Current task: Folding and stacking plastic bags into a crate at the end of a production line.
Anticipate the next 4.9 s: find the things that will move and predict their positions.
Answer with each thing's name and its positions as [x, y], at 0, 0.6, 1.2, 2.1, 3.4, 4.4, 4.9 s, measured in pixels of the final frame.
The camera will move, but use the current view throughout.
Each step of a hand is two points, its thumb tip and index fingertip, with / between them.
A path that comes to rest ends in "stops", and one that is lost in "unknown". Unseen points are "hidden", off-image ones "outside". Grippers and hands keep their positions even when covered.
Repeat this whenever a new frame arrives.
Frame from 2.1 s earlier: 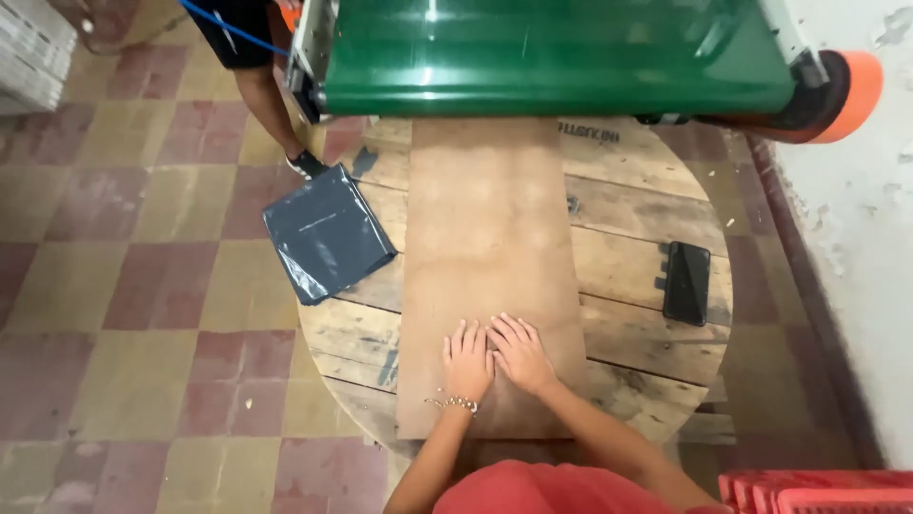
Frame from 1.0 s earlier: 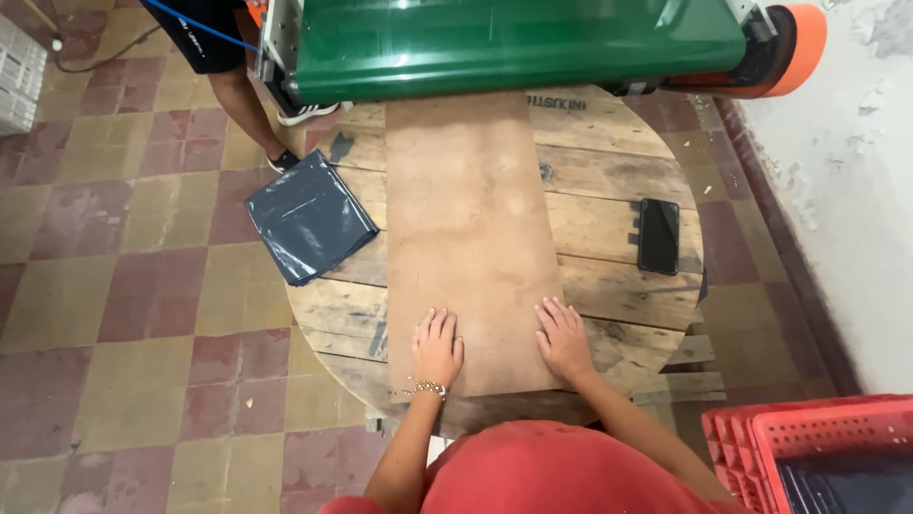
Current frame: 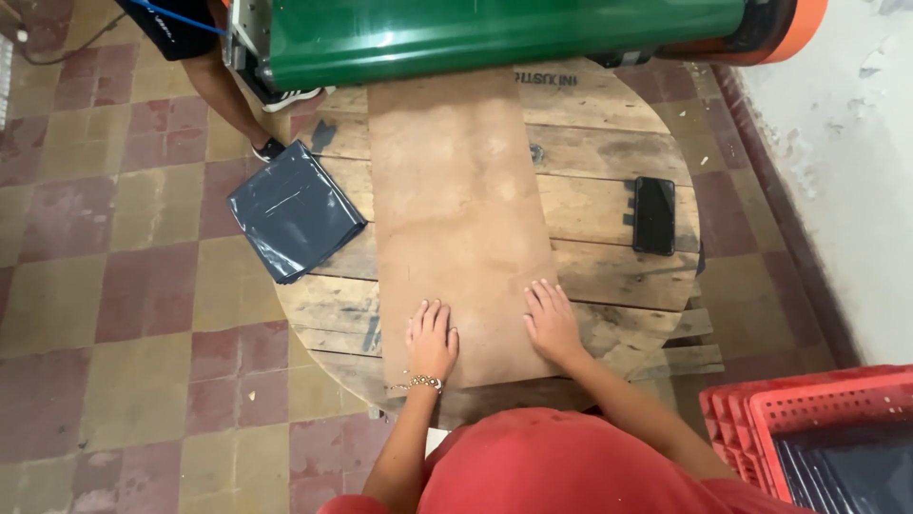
large black plastic bag: hidden hidden hidden hidden [483, 141] [477, 328] [468, 328]
left hand: [454, 332]/[449, 307] [455, 331]/[450, 307] [454, 331]/[449, 307] [426, 158]/[432, 167] [434, 173]/[438, 180] [375, 463]/[362, 470] [381, 423]/[382, 420]
right hand: [523, 315]/[524, 289] [513, 310]/[513, 282] [513, 309]/[513, 282] [508, 302]/[510, 277] [576, 246]/[539, 242] [514, 332]/[485, 302] [541, 346]/[539, 338]

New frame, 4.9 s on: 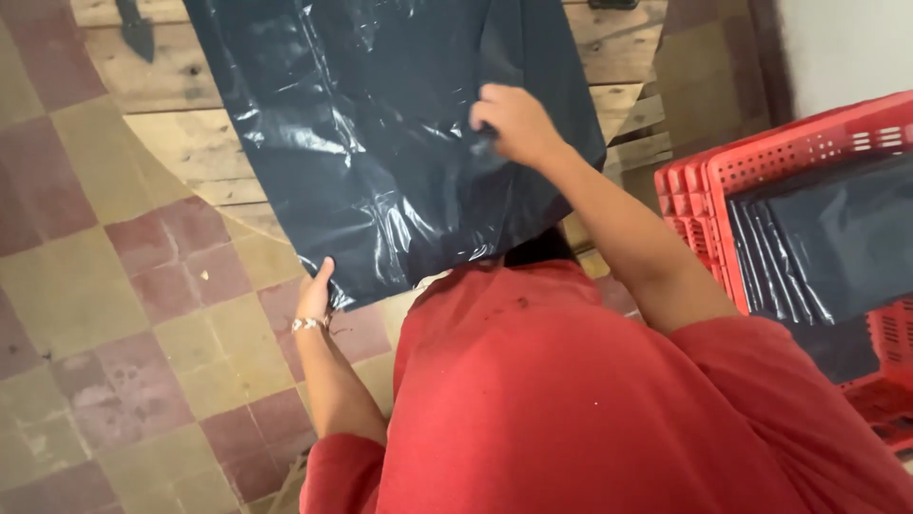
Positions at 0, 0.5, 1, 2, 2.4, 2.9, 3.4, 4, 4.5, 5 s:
large black plastic bag: [399, 136] [385, 130] [426, 141] [453, 182] [386, 18] [377, 40] [375, 10] [400, 26] [402, 15] [404, 43]
left hand: [329, 258]/[332, 257] [300, 269]/[303, 275] [314, 261]/[303, 253] [165, 300]/[174, 293] [201, 77]/[154, 56] [281, 218]/[279, 227] [267, 192]/[257, 198] [297, 220]/[295, 232] [264, 181]/[267, 194] [288, 232]/[290, 243]
right hand: [486, 139]/[482, 128] [619, 173]/[623, 164] [596, 171]/[604, 174] [734, 150]/[725, 153] [584, 21]/outside [556, 78]/[570, 73] [574, 60]/[581, 52] [579, 112]/[590, 108] [582, 2]/[588, 4] [606, 114]/[615, 102]

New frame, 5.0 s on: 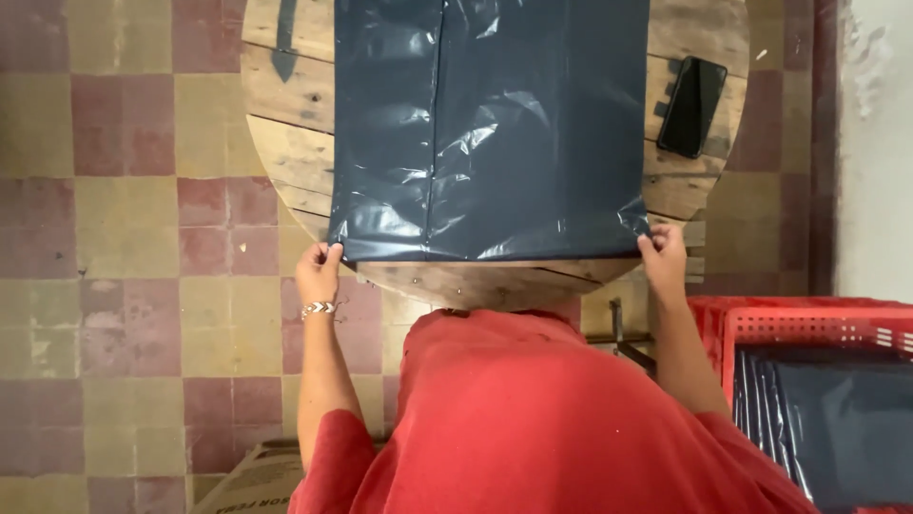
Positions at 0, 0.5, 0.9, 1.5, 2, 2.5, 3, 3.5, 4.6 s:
large black plastic bag: [488, 126] [485, 129] [478, 106] [484, 104] [480, 101] [479, 129] [490, 153] [492, 153] [497, 160]
left hand: [337, 246]/[335, 255] [385, 248]/[372, 228] [431, 204]/[400, 167] [465, 80]/[450, 40] [455, 41]/[456, 35] [374, 99]/[356, 78] [396, 43]/[395, 34] [388, 57]/[382, 60] [326, 180]/[328, 174]
right hand: [644, 236]/[654, 227] [582, 232]/[594, 211] [540, 185]/[561, 144] [521, 33]/outside [535, 2]/outside [569, 53]/[562, 65] [598, 47]/[593, 28] [602, 35]/[605, 33] [638, 170]/[647, 186]

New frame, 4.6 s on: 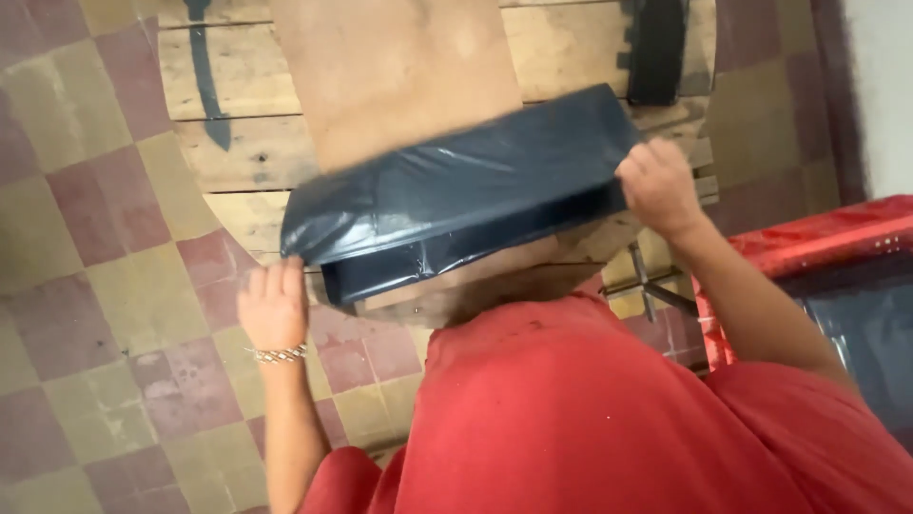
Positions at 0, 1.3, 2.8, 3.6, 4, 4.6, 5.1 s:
large black plastic bag: [464, 193] [466, 193] [462, 199] [481, 214] [528, 179] [525, 178] [579, 229]
left hand: [298, 265]/[297, 259] [477, 246]/[462, 206] [430, 281]/[397, 241] [457, 291]/[454, 283] [448, 189]/[445, 191] [480, 160]/[454, 146] [569, 207]/[556, 193]
right hand: [616, 162]/[631, 175] [452, 242]/[449, 196] [473, 247]/[471, 198] [451, 303]/[442, 266] [536, 244]/[524, 239] [553, 262]/[556, 270] [610, 297]/[623, 281]

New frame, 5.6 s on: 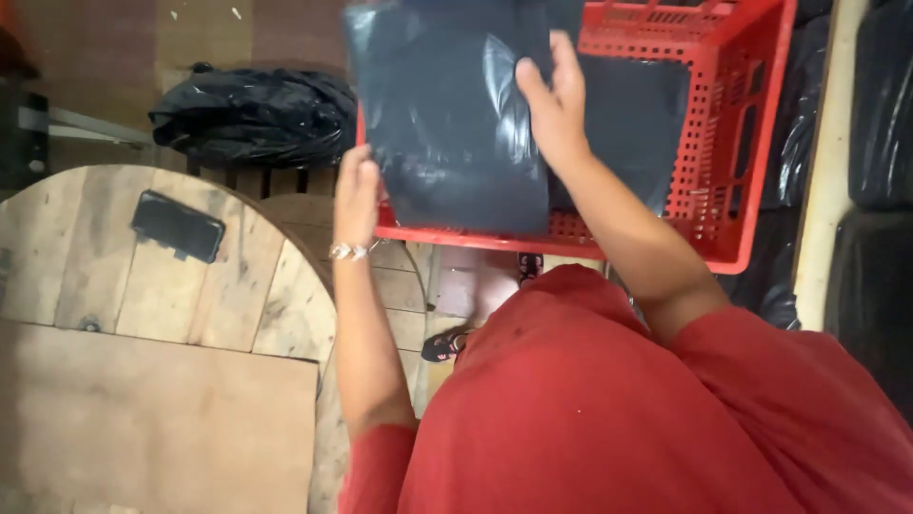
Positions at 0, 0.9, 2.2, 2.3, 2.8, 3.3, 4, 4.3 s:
large black plastic bag: [449, 117] [494, 77] [449, 95] [449, 95] hidden hidden hidden hidden
folded black plastic bag: [628, 128] [628, 128] [637, 58] [536, 51] [493, 86] [486, 85] [480, 99] [484, 105]
left hand: [371, 168]/[370, 156] [565, 105]/[521, 53] [466, 186]/[478, 163] [429, 174]/[436, 163] [435, 166]/[429, 171] [470, 148]/[423, 123] [570, 183]/[541, 127] [551, 173]/[544, 126]
right hand: [523, 71]/[547, 43] [609, 90]/[630, 72] outside outside [545, 16]/outside [477, 94]/[467, 43] [453, 88]/[429, 38] [457, 84]/[438, 43]

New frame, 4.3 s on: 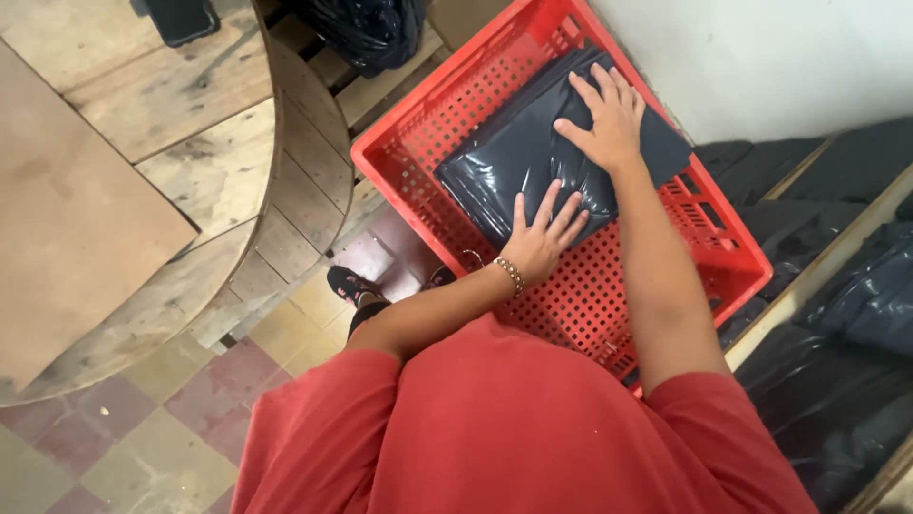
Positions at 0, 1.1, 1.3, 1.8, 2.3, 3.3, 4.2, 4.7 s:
folded black plastic bag: [559, 154] [532, 183] [480, 234] [314, 251] stops
folded black plastic bag: hidden hidden hidden hidden hidden outside outside [266, 220]
left hand: [557, 248]/[587, 212] [263, 315]/[263, 299] [177, 344]/[175, 328] [114, 425]/[104, 410] [95, 419]/[83, 407] outside outside [206, 301]/[216, 262]
right hand: [557, 120]/[571, 76] [504, 199]/[528, 151] [455, 187]/[475, 145] [131, 258]/[101, 212] [156, 287]/[122, 245] [7, 239]/[14, 216] outside [297, 170]/[331, 131]

